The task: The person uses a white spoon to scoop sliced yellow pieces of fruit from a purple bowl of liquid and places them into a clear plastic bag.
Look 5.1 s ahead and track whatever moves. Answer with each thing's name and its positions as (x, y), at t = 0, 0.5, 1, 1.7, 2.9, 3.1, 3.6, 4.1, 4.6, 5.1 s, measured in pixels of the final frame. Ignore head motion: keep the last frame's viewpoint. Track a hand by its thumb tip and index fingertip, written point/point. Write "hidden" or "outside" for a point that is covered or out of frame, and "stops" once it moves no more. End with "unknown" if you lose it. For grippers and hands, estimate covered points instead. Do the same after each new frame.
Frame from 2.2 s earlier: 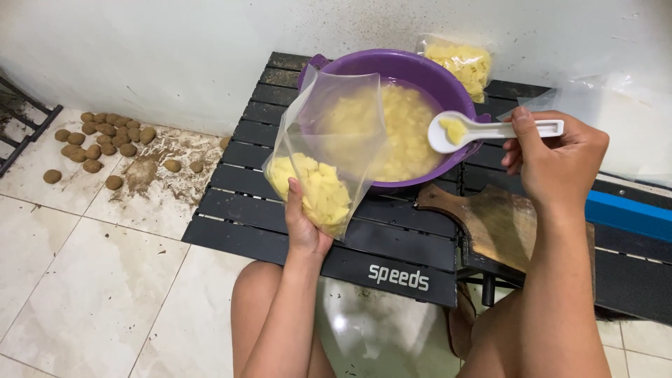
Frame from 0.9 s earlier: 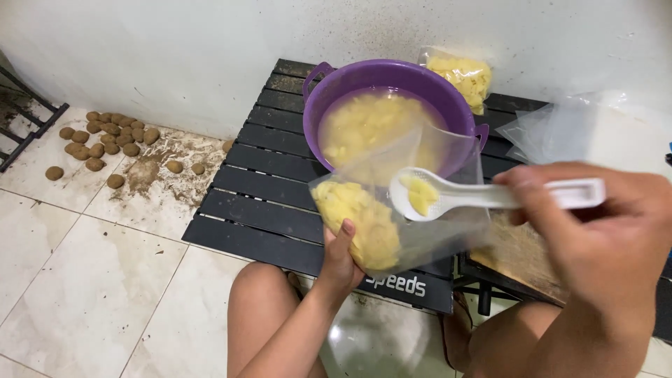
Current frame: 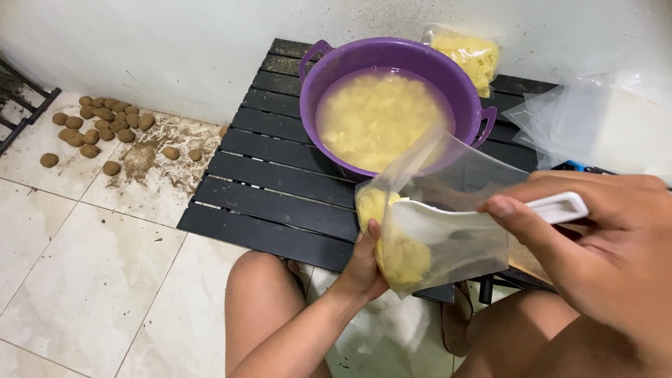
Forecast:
white plastic spoon: (472, 219) (474, 215) (475, 220) (475, 224) (471, 228) (472, 223) (482, 211) (477, 208) (461, 212) (516, 187)
open clear plastic bag of yellow slices: (428, 220) (434, 226) (435, 232) (438, 236) (433, 229) (433, 228) (431, 221) (432, 220) (422, 224) (424, 221)
left hand: (373, 224)/(410, 211) (377, 227)/(420, 218) (379, 224)/(420, 214) (382, 227)/(423, 217) (377, 222)/(413, 209) (378, 221)/(414, 211) (372, 218)/(412, 206) (373, 217)/(413, 209) (370, 217)/(414, 208) (357, 209)/(408, 205)
right hand: (494, 200)/(496, 208) (505, 194)/(499, 192) (490, 206)/(492, 215) (491, 202)/(487, 208) (487, 211)/(490, 208) (492, 205)/(495, 202) (505, 192)/(510, 190) (498, 191)/(505, 191) (482, 202)/(490, 192) (649, 169)/(617, 154)

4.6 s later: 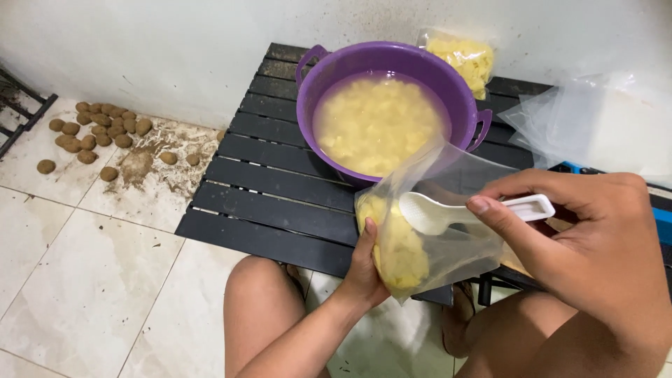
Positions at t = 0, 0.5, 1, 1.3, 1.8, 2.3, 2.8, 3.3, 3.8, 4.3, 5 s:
white plastic spoon: (462, 214) (516, 188) (592, 75) (508, 104) (473, 128) (427, 149) (401, 168) (419, 150) (405, 147) (356, 131) (400, 92)
open clear plastic bag of yellow slices: (422, 226) (424, 223) (396, 217) (391, 222) (305, 186) (291, 156) (286, 160) (291, 158) (290, 155) (281, 150) (276, 149)
left hand: (370, 220)/(414, 210) (356, 211)/(408, 207) (347, 209)/(403, 195) (345, 204)/(399, 192) (314, 182)/(366, 167) (286, 167)/(337, 150) (289, 166)/(337, 148) (292, 166)/(336, 148) (295, 161)/(339, 145) (291, 160)/(329, 144) (286, 165)/(320, 148)
right hand: (483, 204)/(491, 195) (650, 169)/(617, 154) (660, 160)/(653, 133) (577, 110)/(563, 100) (500, 130)/(500, 119) (439, 151)/(434, 158) (423, 160)/(413, 178) (465, 142)/(450, 150) (434, 149)/(440, 146) (389, 107)/(390, 119) (437, 82)/(442, 92)

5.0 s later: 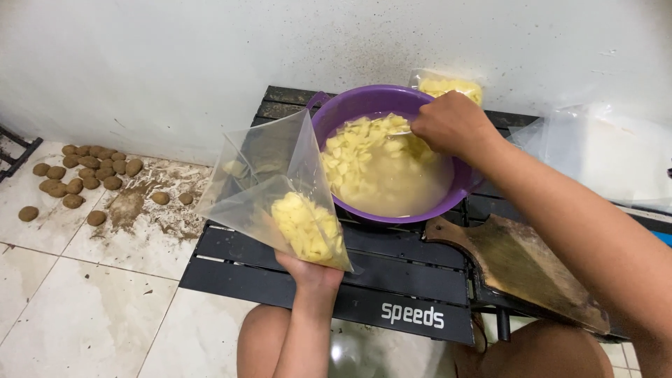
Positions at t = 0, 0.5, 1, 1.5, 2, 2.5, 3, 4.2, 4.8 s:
white plastic spoon: (399, 133) (411, 172) (351, 172) (394, 133) (423, 177) (427, 196) (445, 197) (552, 151) (516, 252)
open clear plastic bag of yellow slices: (286, 194) (284, 197) (289, 194) (289, 190) (290, 191) (295, 192) (305, 199) (390, 235) (433, 260)
pair of yellow slices: hidden hidden hidden hidden hidden (394, 203) (401, 187) (470, 142) (437, 245)
left hand: (296, 209)/(328, 191) (295, 211)/(326, 192) (298, 212)/(326, 193) (297, 212)/(322, 194) (297, 212)/(319, 193) (296, 214)/(316, 195) (295, 218)/(312, 199) (335, 245)/(361, 220) (363, 256)/(407, 237)
right hand: (434, 125)/(439, 134) (432, 175)/(438, 170) (392, 170)/(388, 170) (427, 130)/(429, 135) (438, 181)/(443, 180) (456, 194)/(462, 189) (471, 210)/(471, 199) (648, 160)/(627, 148) (572, 266)/(555, 249)

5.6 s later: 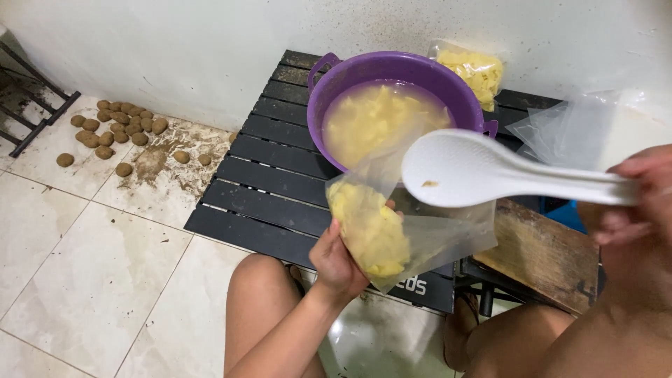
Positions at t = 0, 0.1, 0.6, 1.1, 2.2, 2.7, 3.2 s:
white plastic spoon: (514, 176) (550, 157) (578, 100) (464, 134) (401, 98) (377, 121) (379, 146)
open clear plastic bag of yellow slices: (399, 218) (382, 211) (331, 162) (278, 98) (230, 88) (226, 95) (236, 96)
left hand: (337, 220)/(372, 194) (332, 219)/(360, 188) (276, 193)/(318, 163) (237, 139)/(273, 107) (220, 123)/(253, 101) (221, 126)/(248, 108) (228, 128)/(258, 113)
right hand: (660, 174)/(621, 160) (669, 203)/(652, 192) (664, 160)/(652, 178) (479, 133)/(484, 127) (415, 107)/(420, 95) (388, 122)/(386, 124) (403, 142)/(401, 152)

